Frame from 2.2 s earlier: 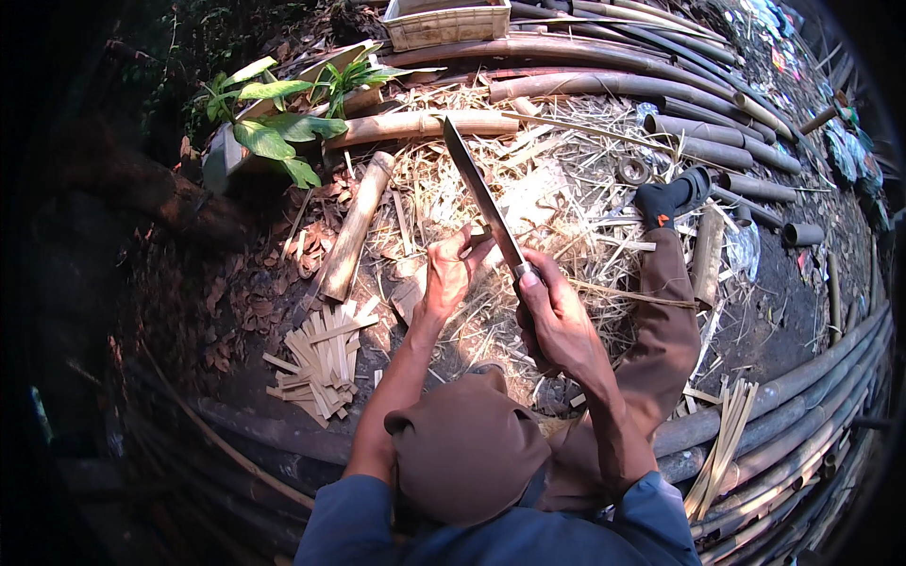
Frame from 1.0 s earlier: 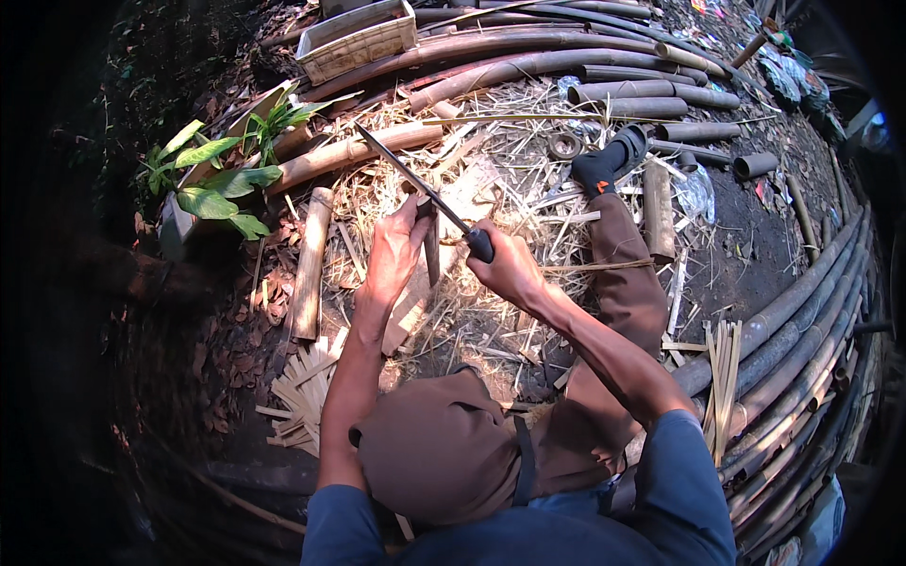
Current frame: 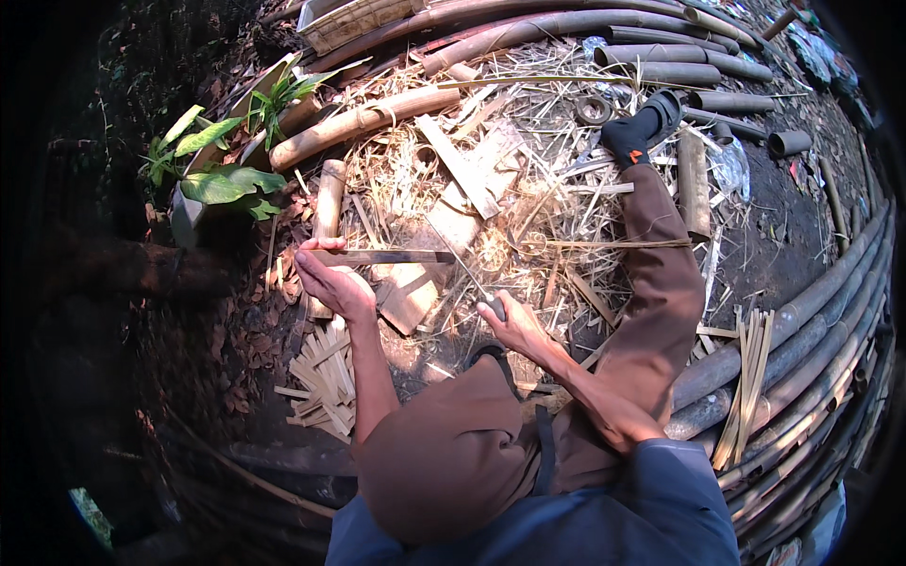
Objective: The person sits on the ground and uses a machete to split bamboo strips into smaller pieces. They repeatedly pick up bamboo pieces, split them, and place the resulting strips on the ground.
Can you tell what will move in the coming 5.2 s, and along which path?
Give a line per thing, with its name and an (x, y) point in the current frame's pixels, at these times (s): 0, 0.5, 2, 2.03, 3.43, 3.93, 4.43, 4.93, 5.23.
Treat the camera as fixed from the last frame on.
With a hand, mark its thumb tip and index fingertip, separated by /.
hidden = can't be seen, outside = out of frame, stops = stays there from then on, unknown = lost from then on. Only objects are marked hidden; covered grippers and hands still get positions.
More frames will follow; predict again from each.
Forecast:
machete with black handle: (469, 272) (474, 274) (466, 262) (467, 262) (496, 205) (500, 281) (435, 277) (409, 290) (473, 281)
flat bamboo strip: (379, 258) (394, 253) (372, 241) (369, 245) (369, 274) (381, 245) (390, 263) (395, 264) (381, 254)
left hand: (299, 255)/(319, 245) (305, 250)/(333, 247) (387, 236)/(375, 231) (396, 241)/(383, 232) (392, 282)/(390, 276) (342, 229)/(343, 222) (308, 259)/(333, 276) (320, 267)/(336, 271) (353, 234)/(354, 237)
right hand: (481, 306)/(492, 304) (489, 301)/(497, 304) (485, 304)/(496, 304) (484, 304)/(497, 302) (526, 251)/(537, 247) (518, 325)/(527, 308) (462, 313)/(474, 317) (442, 324)/(454, 321) (492, 309)/(500, 316)

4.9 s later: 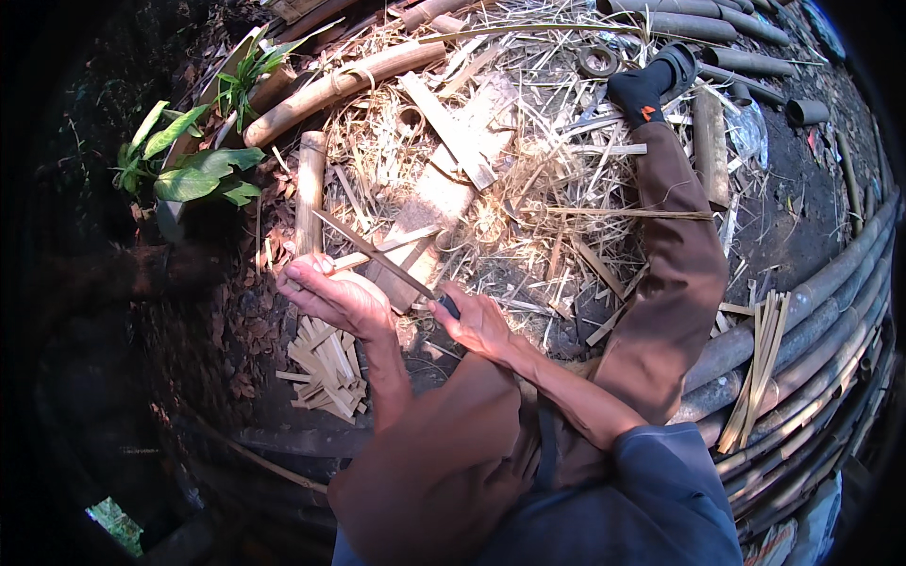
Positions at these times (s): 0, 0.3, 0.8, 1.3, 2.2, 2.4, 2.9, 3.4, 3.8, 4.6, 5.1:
machete with black handle: (396, 270) (468, 253) (417, 279) (464, 204) (494, 222) (462, 197) (431, 217) (436, 220) (439, 223) (432, 212) (414, 207)
flat bamboo strip: (371, 253) (360, 236) (412, 292) (405, 306) (359, 228) (383, 216) (429, 230) (437, 226) (436, 229) (438, 229) (434, 236)
left hand: (287, 269)/(307, 269) (327, 218)/(330, 220) (420, 291)/(425, 277) (419, 351)/(419, 321) (345, 213)/(342, 201) (385, 199)/(389, 186) (410, 220)/(445, 226) (421, 217)/(451, 226) (421, 221)/(453, 226) (425, 224)/(451, 231) (414, 235)/(450, 232)
right hand: (435, 306)/(448, 300) (489, 283)/(499, 289) (478, 287)/(487, 267) (514, 239)/(530, 231) (508, 289)/(512, 237) (486, 280)/(488, 215) (464, 245)/(458, 285) (472, 246)/(454, 271) (473, 249)/(449, 272) (467, 268)/(443, 237) (457, 289)/(442, 247)

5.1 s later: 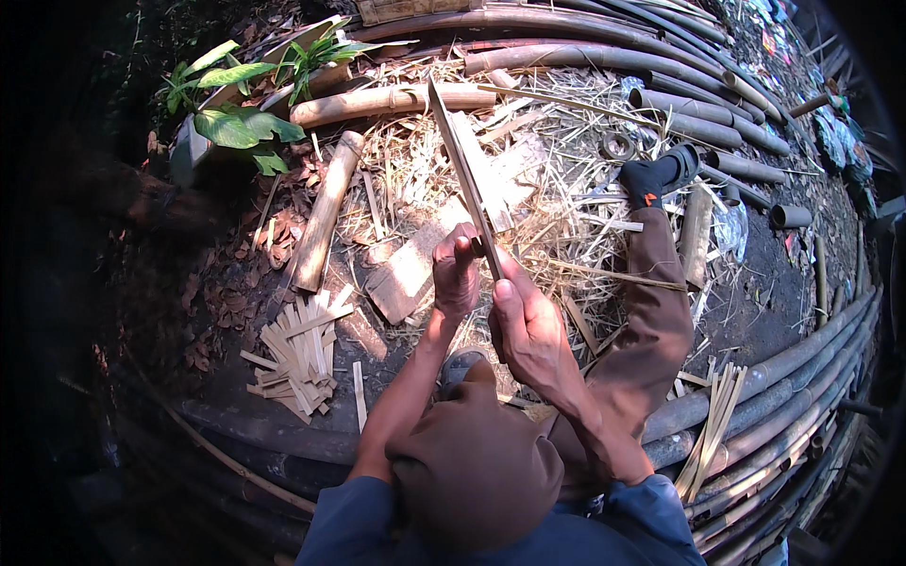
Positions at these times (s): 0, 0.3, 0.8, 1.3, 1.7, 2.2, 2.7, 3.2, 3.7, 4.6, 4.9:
machete with black handle: (478, 215) (462, 218) (376, 275) (374, 273) (454, 285) (446, 278) (411, 286) (468, 274) (472, 275) (486, 240) (503, 229)
flat bamboo strip: (471, 249) (465, 256) (418, 284) (420, 288) (406, 281) (402, 269) (393, 257) (399, 254) (402, 252) (417, 236) (466, 247)
left hand: (460, 242)/(482, 251) (453, 253)/(477, 247) (377, 286)/(390, 305) (370, 289)/(387, 302) (358, 275)/(378, 289) (326, 273)/(354, 285) (298, 251)/(319, 270) (302, 244)/(329, 263) (303, 242)/(330, 256) (365, 215)/(420, 222) (447, 238)/(476, 253)
right hand: (499, 288)/(487, 255) (490, 297)/(482, 261) (411, 333)/(421, 322) (403, 326)/(409, 317) (467, 311)/(472, 328) (466, 304)/(458, 320) (444, 321)/(452, 333) (479, 301)/(480, 317) (482, 300)/(482, 318) (496, 293)/(496, 263) (530, 267)/(502, 266)

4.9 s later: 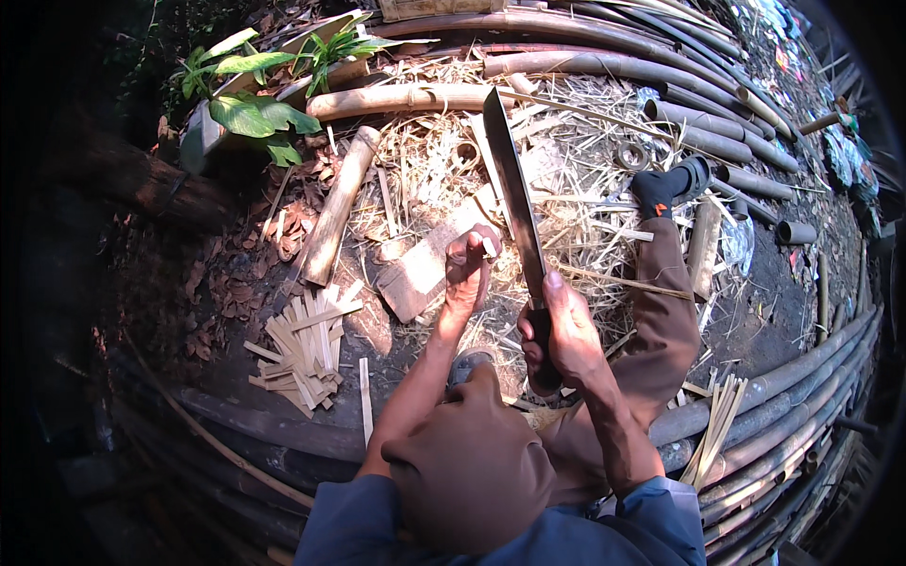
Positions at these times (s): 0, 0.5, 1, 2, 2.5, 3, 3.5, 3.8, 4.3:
machete with black handle: (524, 233) (520, 241) (514, 232) (482, 232) (488, 195) (512, 185) (541, 192) (498, 240) (474, 260)
flat bamboo strip: (484, 249) (500, 254) (502, 250) (471, 251) (501, 195) (519, 162) (518, 189) (502, 189) (496, 212)
left hand: (466, 239)/(493, 256) (498, 242)/(504, 262) (499, 241)/(506, 260) (417, 256)/(437, 218) (517, 190)/(501, 174) (559, 158)/(525, 162) (581, 148)/(559, 157) (561, 144)/(543, 157) (523, 138)/(517, 161)
right hand: (550, 272)/(520, 270) (552, 277)/(529, 306) (533, 288)/(516, 261) (509, 285)/(504, 259) (498, 253)/(498, 226) (516, 232)/(515, 229) (541, 235)/(539, 236) (495, 276)/(493, 278) (494, 276)/(496, 267)

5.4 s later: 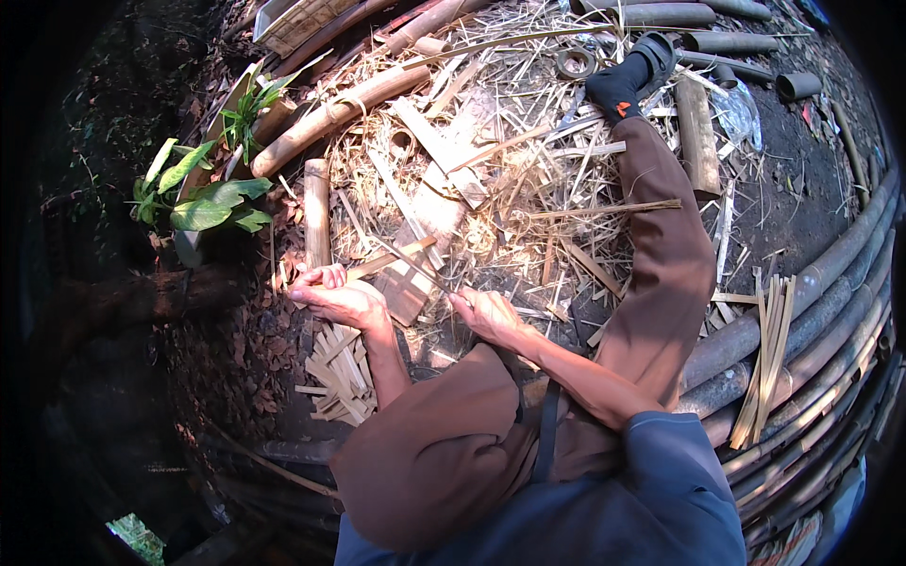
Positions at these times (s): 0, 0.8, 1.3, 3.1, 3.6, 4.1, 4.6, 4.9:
machete with black handle: (422, 272) (421, 281) (501, 233) (521, 270) (521, 270) (517, 261) (486, 253) (400, 287)
flat bamboo strip: (371, 266) (414, 281) (443, 278) (769, 213) (784, 354) hidden hidden hidden
flat bamboo strip: (405, 208) (405, 208) (405, 208) (405, 208) (405, 208) (404, 215) (345, 241) (358, 262)
left hand: (288, 298)/(320, 281) (419, 293)/(421, 284) (437, 315)/(439, 311) (530, 299)/(536, 293) (408, 241)/(410, 247) (409, 208)/(400, 212) (332, 235)/(332, 226) (302, 281)/(322, 275)
right hand: (454, 304)/(464, 304) (471, 303)/(480, 285) (518, 237)/(531, 231) (779, 288)/(763, 289) (786, 294)/(786, 281) (542, 295)/(551, 268) (518, 315)/(516, 272) (437, 334)/(439, 303)

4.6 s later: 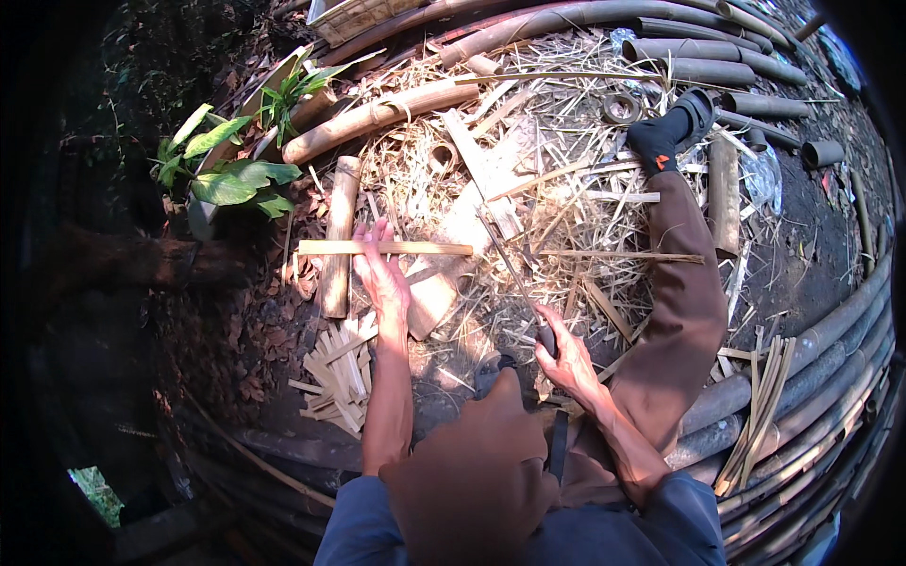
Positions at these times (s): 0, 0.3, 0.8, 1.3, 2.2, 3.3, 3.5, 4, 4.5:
machete with black handle: (520, 283) (432, 303) (502, 287) (501, 256) (485, 263) (453, 248) (457, 260) (475, 229) (519, 265)
flat bamboo strip: (385, 248) (401, 273) (421, 271) (412, 269) (462, 283) (443, 279) (454, 287) (459, 276) (464, 295)
left hand: (366, 237)/(364, 227) (330, 279)/(349, 276) (351, 278)/(359, 263) (420, 248)/(454, 250) (481, 260)/(508, 265) (460, 258)/(492, 264) (473, 261)/(500, 273) (416, 267)/(429, 230) (568, 322)/(556, 297)
right hand: (539, 347)/(543, 306) (460, 355)/(464, 324) (515, 315)/(519, 327) (517, 314)/(518, 264) (528, 296)/(515, 327) (497, 306)/(488, 261) (496, 299)/(489, 251) (512, 280)/(515, 251) (532, 337)/(543, 322)

